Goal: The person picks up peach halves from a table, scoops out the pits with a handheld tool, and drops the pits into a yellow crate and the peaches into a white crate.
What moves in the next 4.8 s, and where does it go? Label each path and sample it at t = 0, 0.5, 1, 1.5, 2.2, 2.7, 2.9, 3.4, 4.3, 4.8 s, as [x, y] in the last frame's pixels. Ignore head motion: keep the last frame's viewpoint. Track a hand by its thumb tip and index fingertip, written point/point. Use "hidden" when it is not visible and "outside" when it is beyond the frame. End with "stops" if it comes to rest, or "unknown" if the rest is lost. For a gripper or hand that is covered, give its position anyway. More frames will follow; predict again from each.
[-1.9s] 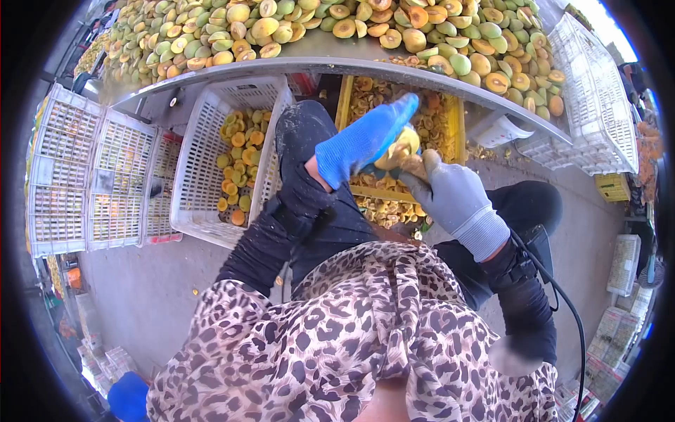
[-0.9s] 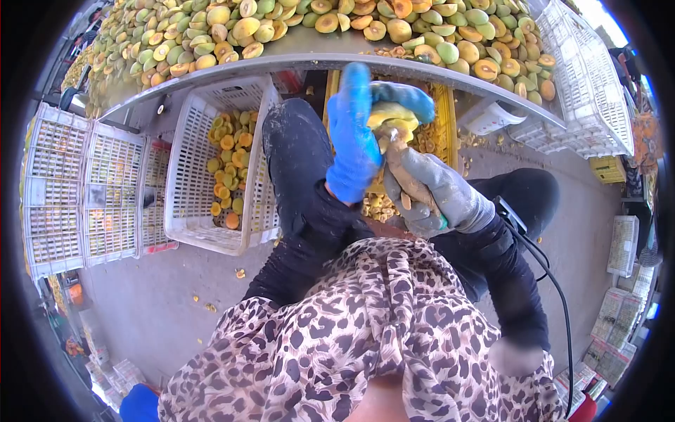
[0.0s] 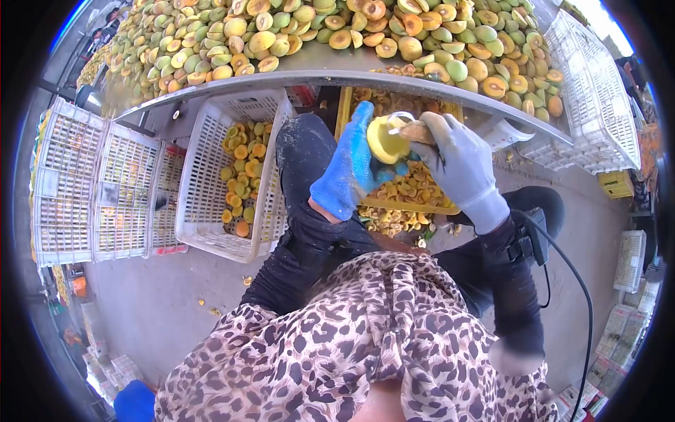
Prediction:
wooden-handled pitting tool: [416, 131] [454, 127] [424, 60] [410, 104] [412, 157] [417, 186] [420, 177] [432, 164] [462, 71] [431, 72]
yellow-green peach half: [386, 139] [368, 159] hidden hidden hidden hidden hidden hidden hidden hidden
yellow peach half: [436, 73] [436, 73] [433, 54] [395, 87] [402, 137] [413, 143] [412, 134] [380, 107] hidden hidden
left hand: [388, 118]/[404, 123] [370, 145]/[377, 147] [351, 86]/[361, 83] [381, 83]/[401, 78] [409, 128]/[400, 86] [397, 94]/[437, 125] [386, 86]/[434, 122] [361, 79]/[388, 91] [384, 55]/[381, 49] [400, 63]/[408, 61]
right hand: [418, 141]/[429, 120] [450, 133]/[458, 131] [421, 67]/[436, 62] [400, 108]/[419, 91] [403, 167]/[421, 167] [426, 158]/[405, 200] [433, 157]/[413, 202] [427, 165]/[436, 167] [452, 74]/[465, 79] [421, 64]/[430, 69]

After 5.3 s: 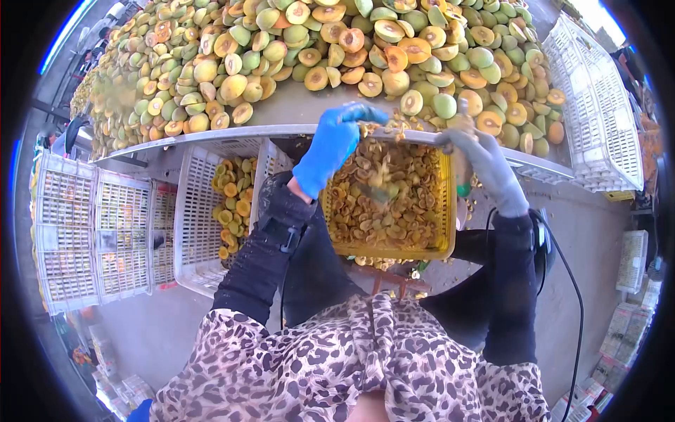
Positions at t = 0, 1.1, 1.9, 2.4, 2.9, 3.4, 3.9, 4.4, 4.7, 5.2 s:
wooden-handled pitting tool: [462, 137] [429, 204] [415, 254] [415, 242] [401, 202] [406, 188] [386, 222] [376, 152] [376, 202] [378, 239]
pale green peach half: [411, 102] [404, 177] [405, 216] [381, 186] [376, 206] [342, 229] hidden hidden hidden hidden
golden peach half: [315, 78] [315, 78] [315, 78] [315, 78] [315, 78] [315, 78] [315, 78] [337, 114] [359, 174] [370, 219]
left hand: [361, 122]/[382, 116] [384, 152]/[428, 151] [409, 177]/[418, 219] [369, 160]/[398, 165] [377, 234]/[372, 182] [350, 241]/[354, 213] [316, 77]/[293, 59] [347, 114]/[342, 102] [325, 154]/[361, 136] [329, 178]/[390, 192]
right hand: [457, 135]/[444, 142] [421, 213]/[430, 206] [408, 253]/[407, 274] [405, 250]/[419, 244] [395, 215]/[413, 207] [402, 195]/[414, 192] [388, 232]/[402, 233] [374, 161]/[372, 169] [368, 212]/[375, 211] [364, 252]/[386, 242]

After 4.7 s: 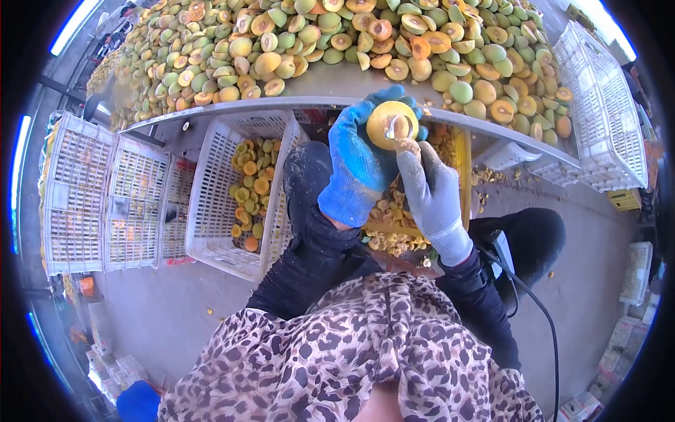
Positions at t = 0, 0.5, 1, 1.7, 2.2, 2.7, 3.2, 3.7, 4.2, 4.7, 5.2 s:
wooden-handled pitting tool: [407, 149] [408, 184] [417, 188] [428, 215] [429, 214] [438, 148] [415, 166] [432, 158] [411, 164] [435, 133] [429, 170]
golden peach half: [392, 124] [405, 158] [409, 168] [411, 179] [410, 168] [406, 145] [395, 172] hidden hidden hidden hidden
pale yellow peach half: [363, 60] [363, 60] [363, 60] [363, 60] [363, 60] [363, 60] [363, 60] [363, 60] [374, 70] [423, 105] [414, 145]
left hand: [365, 102]/[396, 92] [373, 112]/[422, 132] [375, 119]/[428, 137] [408, 123]/[415, 176] [406, 128]/[405, 156] [386, 130]/[406, 119] [380, 150]/[392, 136] [341, 84]/[337, 71] [376, 71]/[366, 52] [407, 94]/[423, 93] [393, 101]/[422, 121]
right hand: [401, 155]/[405, 160] [396, 193]/[414, 190] [420, 188]/[411, 206] [429, 191]/[425, 230] [430, 193]/[420, 233] [430, 163]/[439, 157] [417, 175]/[434, 173] [428, 167]/[444, 162] [408, 176]/[420, 166] [431, 138]/[432, 139] [426, 177]/[427, 170]

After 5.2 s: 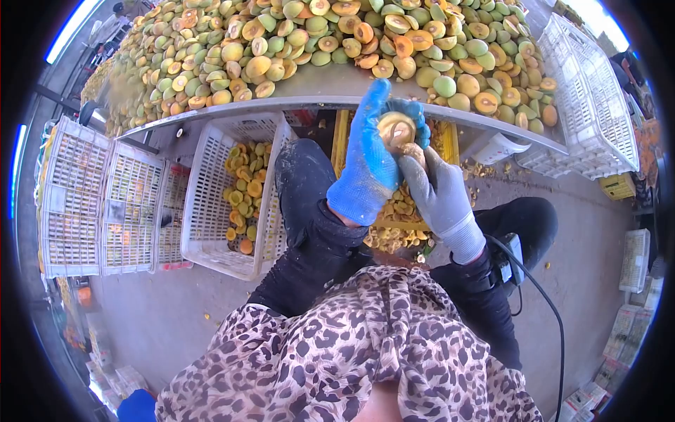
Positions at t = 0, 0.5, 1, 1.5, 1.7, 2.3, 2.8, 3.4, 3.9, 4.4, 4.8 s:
wooden-handled pitting tool: [411, 154] [428, 153] [412, 175] [412, 170] [403, 185] [407, 176] [410, 179] [414, 194] [411, 146] [404, 153] [435, 168]
pale yellow peach half: [395, 131] [408, 130] [399, 153] [400, 149] [391, 146] [400, 137] [407, 149] [414, 152] [397, 128] [368, 134] hidden
left hand: [373, 91]/[402, 107] [388, 106]/[420, 100] [390, 97]/[416, 150] [393, 102]/[427, 147] [372, 114]/[409, 130] [368, 109]/[412, 127] [382, 104]/[418, 138] [406, 99]/[433, 144] [370, 104]/[395, 96] [359, 131]/[364, 112] [283, 120]/[278, 94]
right hand: [408, 160]/[410, 155] [423, 159]/[423, 152] [406, 182]/[420, 177] [405, 174]/[405, 188] [409, 170]/[403, 196] [406, 168]/[395, 192] [408, 172]/[407, 202] [416, 170]/[399, 201] [407, 152]/[398, 155] [404, 163]/[418, 164] [432, 173]/[440, 169]

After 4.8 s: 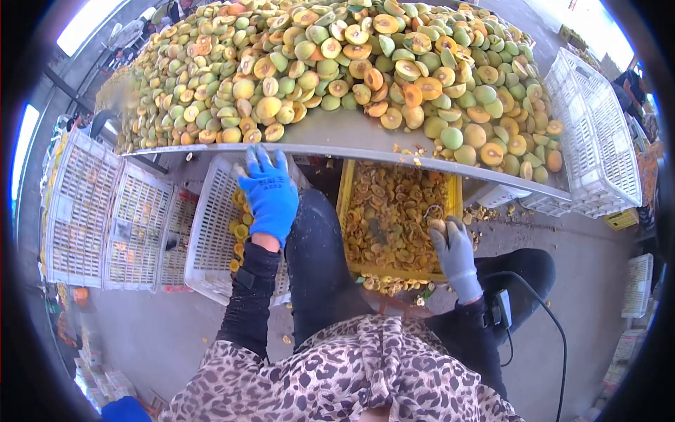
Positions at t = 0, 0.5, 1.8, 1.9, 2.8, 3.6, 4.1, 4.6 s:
wooden-handled pitting tool: [437, 225] [410, 233] [415, 224] [407, 233] [416, 214] [490, 246] hidden hidden
yellow peach half: [360, 69] [356, 78] [406, 185] [400, 192] [389, 192] [401, 301] [401, 301] [446, 301]
left hand: [290, 172]/[287, 146] [368, 107]/[366, 83] [406, 200]/[437, 183] [370, 181]/[416, 190] [370, 183]/[378, 178] [381, 219]/[388, 220] [426, 299]/[425, 301] [429, 298]/[425, 299]
right hand: [433, 230]/[441, 225] [407, 235]/[410, 233] [410, 236]/[414, 242] [410, 239]/[401, 252] [408, 222]/[430, 224] [480, 253]/[484, 242] [499, 322]/[500, 320] [438, 324]/[440, 321]

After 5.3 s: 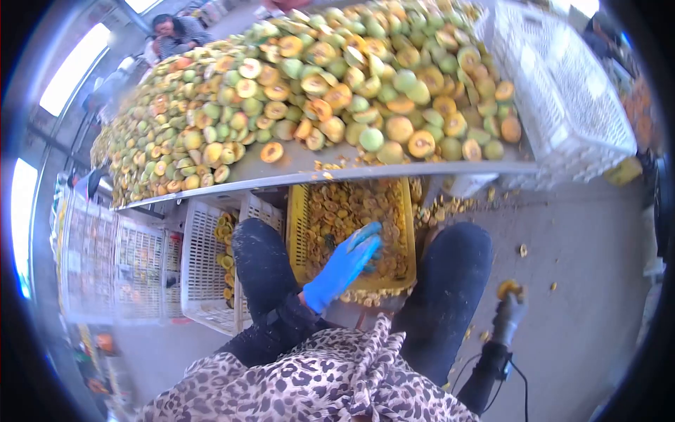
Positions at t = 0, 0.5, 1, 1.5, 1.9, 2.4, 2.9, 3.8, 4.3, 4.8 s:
wooden-handled pitting tool: [512, 293] [280, 248] [268, 260] [350, 204] [216, 314] hidden [561, 322] [249, 193] [233, 235] [301, 259]
yellow peach half: [508, 288] [298, 239] [281, 233] [182, 229] hidden hidden hidden hidden hidden hidden
orange peach half: [271, 153] [271, 153] [271, 153] [271, 153] [271, 153] [271, 153] [271, 153] [226, 178] [211, 229] [275, 214]
left hand: [377, 247]/[380, 233] [237, 249]/[262, 226] [233, 257]/[237, 234] [175, 244]/[167, 234] [366, 326]/[392, 296] [473, 320]/[483, 318] [260, 194]/[256, 181] [210, 165]/[231, 151] [192, 211]/[220, 204] [251, 184]/[282, 189]
right hand: [502, 292]/[506, 284] [273, 265]/[280, 236] [266, 267]/[269, 254] [339, 206]/[356, 204] [186, 311]/[158, 233] unknown

